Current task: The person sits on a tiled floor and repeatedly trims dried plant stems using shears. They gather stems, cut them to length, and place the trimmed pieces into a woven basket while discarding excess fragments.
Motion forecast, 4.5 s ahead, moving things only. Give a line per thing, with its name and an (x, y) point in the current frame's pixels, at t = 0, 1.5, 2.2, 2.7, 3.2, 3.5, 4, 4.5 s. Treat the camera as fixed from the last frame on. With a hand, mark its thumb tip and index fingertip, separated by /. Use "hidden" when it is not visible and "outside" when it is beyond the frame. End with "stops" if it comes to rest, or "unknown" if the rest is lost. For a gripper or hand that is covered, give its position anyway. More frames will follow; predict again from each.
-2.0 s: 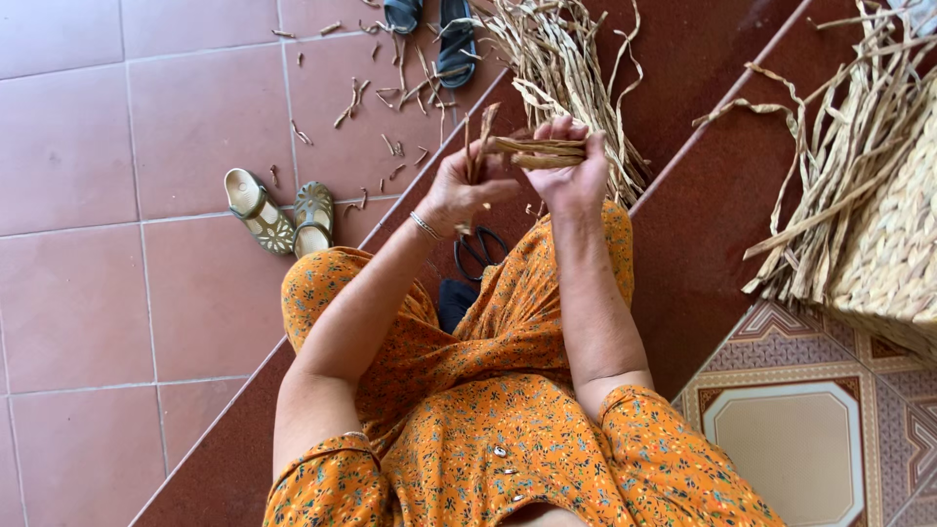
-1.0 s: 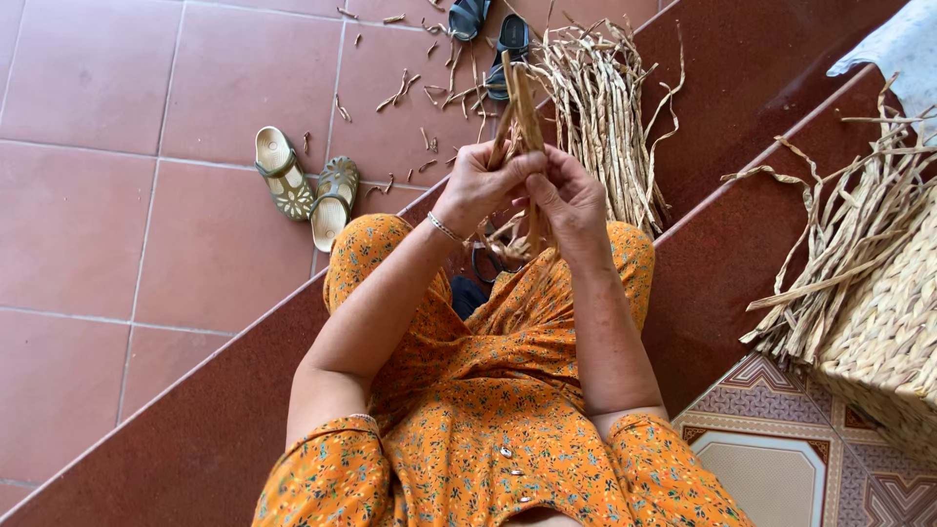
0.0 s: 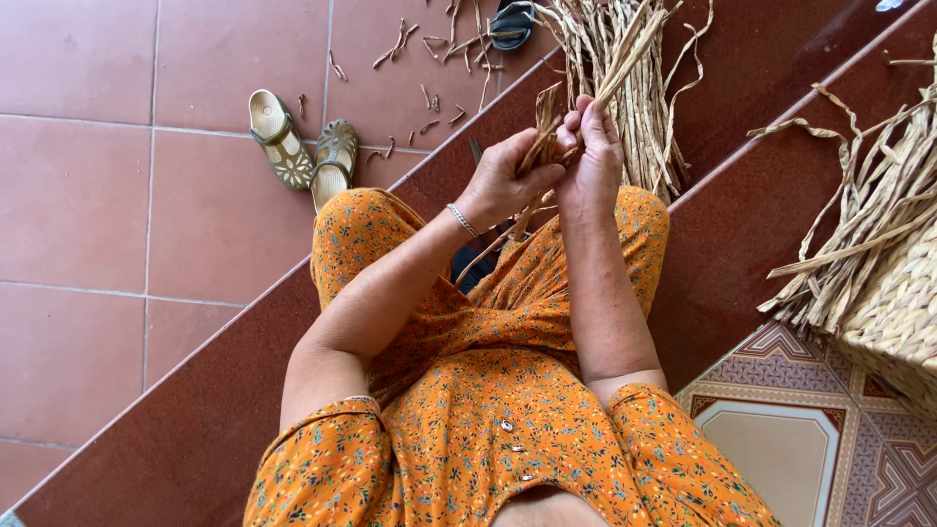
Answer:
bundle of dried plant stems: (571, 124) (495, 103) (382, 120) (264, 120) (283, 123) (295, 108) (305, 98) (381, 109)
single dried plant stem: hidden hidden hidden hidden (587, 98) (587, 98) (566, 102) (405, 61)
left hand: (561, 172)/(555, 152) (511, 109)/(512, 99) (283, 66)/(298, 73) (214, 59)/(222, 60) (242, 73)/(260, 72) (277, 62)/(285, 61) (305, 59)/(318, 54) (368, 60)/(392, 46)
right hand: (602, 103)/(586, 97) (495, 136)/(502, 122) (548, 198)/(547, 198) (565, 187)/(579, 185) (572, 196)/(578, 184) (567, 175)/(564, 163) (537, 155)/(539, 153) (456, 131)/(455, 122)

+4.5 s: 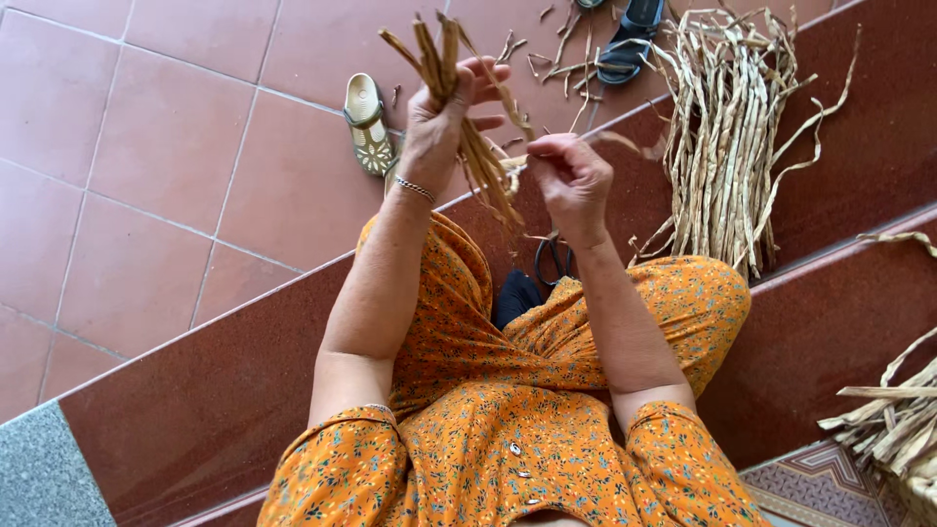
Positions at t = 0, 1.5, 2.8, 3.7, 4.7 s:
bundle of dried plant stems: (466, 124) (445, 142) (499, 117) (456, 82) (493, 104)
black-handled metal shears: (553, 252) (553, 252) (553, 252) (556, 225) (551, 143)
left hand: (465, 76)/(490, 65) (358, 69)/(383, 66) (505, 120)/(505, 108) (464, 82)/(465, 76) (500, 109)/(499, 103)
right hand: (534, 156)/(535, 148) (548, 174)/(538, 167) (677, 72)/(761, 13) (547, 249)/(569, 228) (524, 179)/(567, 137)

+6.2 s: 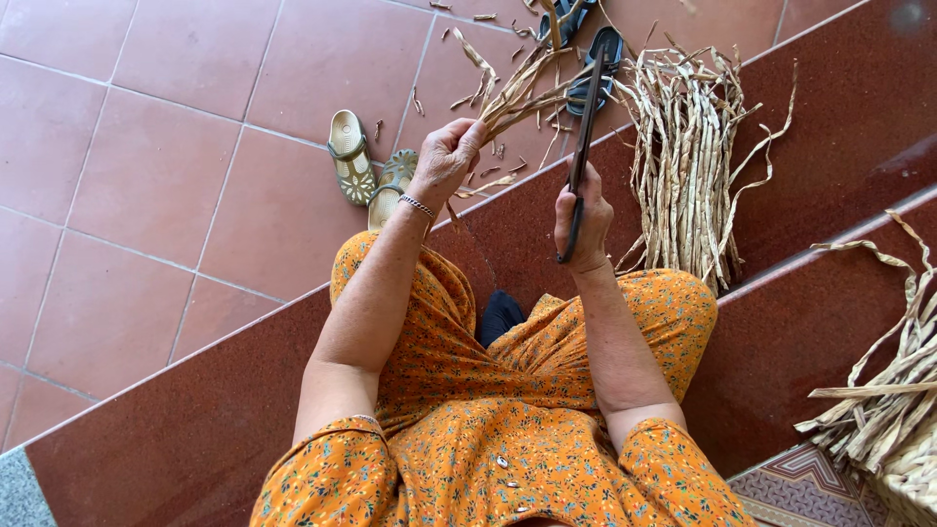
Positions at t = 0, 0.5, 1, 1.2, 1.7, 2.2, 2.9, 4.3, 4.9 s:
bundle of dried plant stems: (480, 127) (478, 125) (477, 128) (477, 128) (486, 140) (473, 157) (468, 145) (425, 163) (460, 133)
black-handled metal shears: (581, 154) (550, 170) (566, 164) (559, 166) (565, 165) (657, 153) (660, 153) (617, 158) (634, 159)
left hand: (482, 128)/(490, 133) (478, 125)/(486, 131) (481, 131)/(486, 128) (478, 125)/(484, 128) (491, 143)/(493, 134) (470, 154)/(477, 159) (470, 144)/(471, 141) (483, 168)/(488, 164) (472, 136)/(469, 127)
right hand: (565, 192)/(575, 159) (532, 205)/(560, 163) (543, 198)/(575, 155) (535, 199)/(568, 159) (550, 201)/(566, 170) (685, 189)/(629, 143) (645, 191)/(639, 148) (664, 191)/(595, 153) (622, 163)/(613, 175)

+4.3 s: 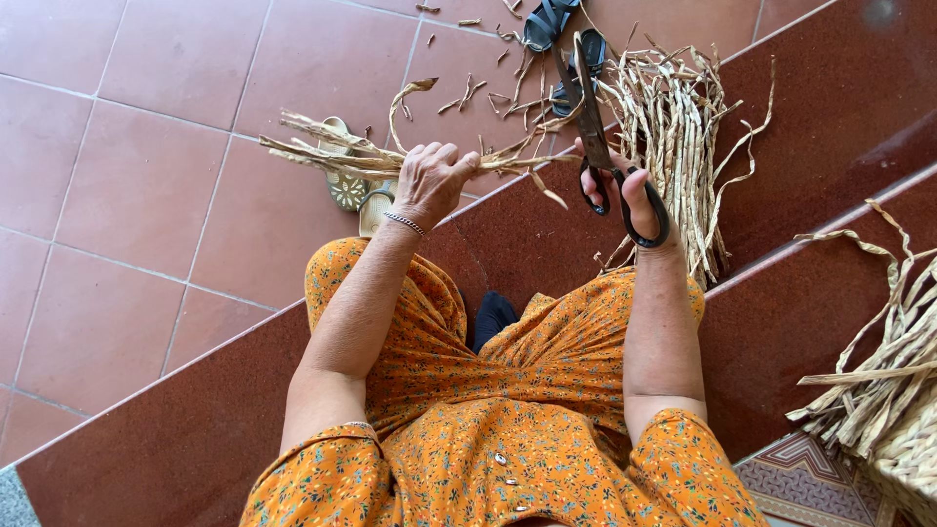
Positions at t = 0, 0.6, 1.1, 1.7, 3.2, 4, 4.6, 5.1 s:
bundle of dried plant stems: (410, 164) (443, 133) (452, 114) (471, 117) (903, 334) hidden hidden hidden
black-handled metal shears: (596, 146) (617, 148) (549, 228) (520, 260) stops
left hand: (468, 166)/(472, 162) (455, 134)/(452, 126) (438, 121)/(458, 114) (469, 109)/(483, 101) (483, 185)/(486, 157) (482, 186)/(485, 160) (474, 189)/(479, 166) (454, 192)/(459, 175)
right hand: (644, 176)/(577, 144) (606, 153)/(599, 166) (539, 240)/(554, 236) (498, 180)/(528, 144) (875, 338)/(877, 341) (799, 331)/(871, 356) (784, 348)/(848, 328) (758, 311)/(825, 305)

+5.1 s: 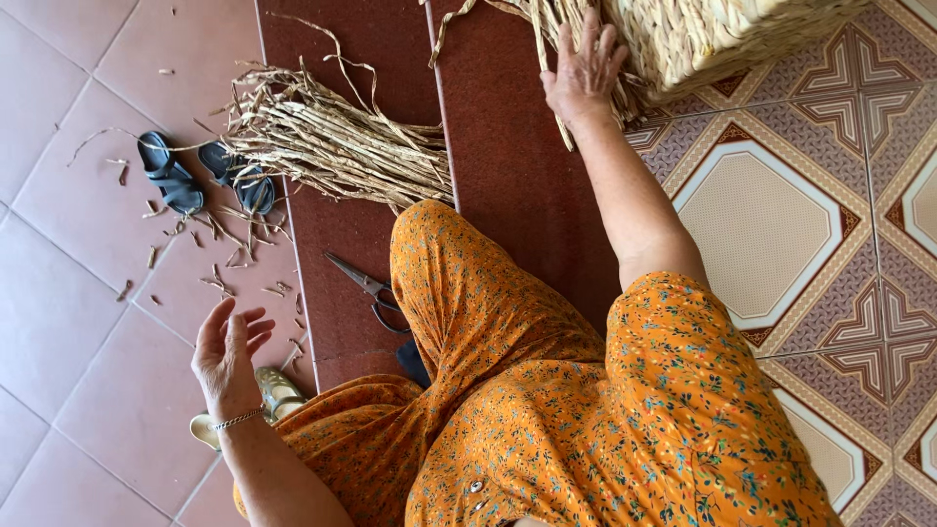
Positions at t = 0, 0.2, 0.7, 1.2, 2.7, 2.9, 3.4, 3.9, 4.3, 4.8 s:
bundle of long dried plant stems: hidden hidden hidden hidden (406, 71) (420, 49) (379, 59) (212, 233) (171, 274) (183, 260)
left hand: (238, 317)/(232, 300) (235, 317)/(230, 301) (225, 317)/(217, 300) (229, 293)/(222, 275) (241, 287)/(237, 269) (241, 286)/(235, 267) (255, 270)/(260, 251) (218, 221)/(223, 195) (136, 262)/(152, 244) (143, 265)/(128, 245)
right hand: (548, 79)/(571, 18) (550, 70)/(564, 41) (644, 59)/(644, 63) (442, 76)/(441, 69) (420, 97)/(429, 97) (414, 75)/(422, 74) (374, 86)/(381, 89) (269, 262)/(278, 274) (331, 190)/(300, 231) (313, 192)/(299, 225)

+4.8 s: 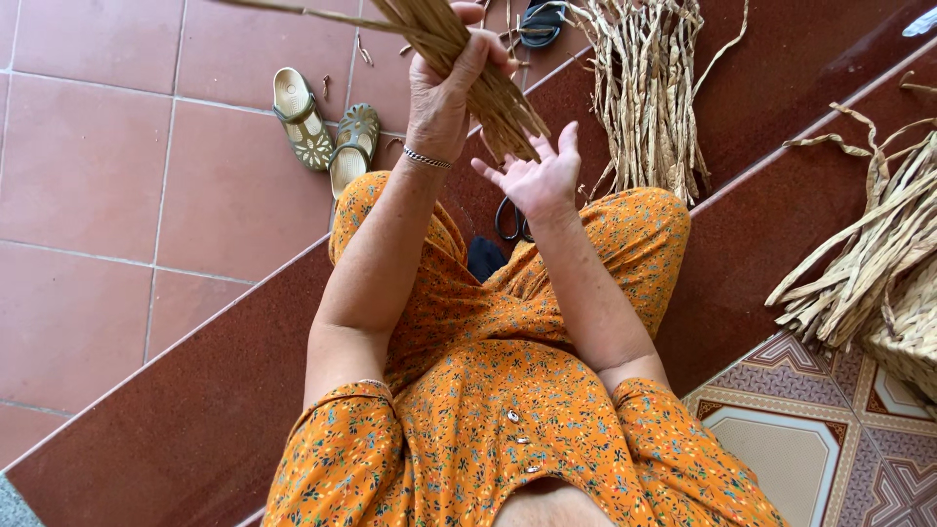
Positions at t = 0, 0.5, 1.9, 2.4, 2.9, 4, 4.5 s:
black-handled metal shears: (514, 217) (514, 217) (531, 183) (526, 171) (521, 125) (526, 80) (536, 92)
bundle of long dried plant stems: (461, 56) (469, 41) (391, 35) (383, 36) (398, 36) (432, 42) (435, 45)
left hand: (483, 41)/(482, 10) (501, 60)/(509, 44) (412, 4)/(429, 26) (428, 20)/(418, 21) (434, 24)/(416, 23) (458, 43)/(463, 40) (463, 48)/(475, 50)
right hand: (576, 126)/(522, 125) (530, 114)/(534, 84) (508, 206)/(528, 195) (510, 188)/(543, 166) (500, 152)/(526, 113) (519, 118)/(527, 71) (536, 116)/(514, 102)

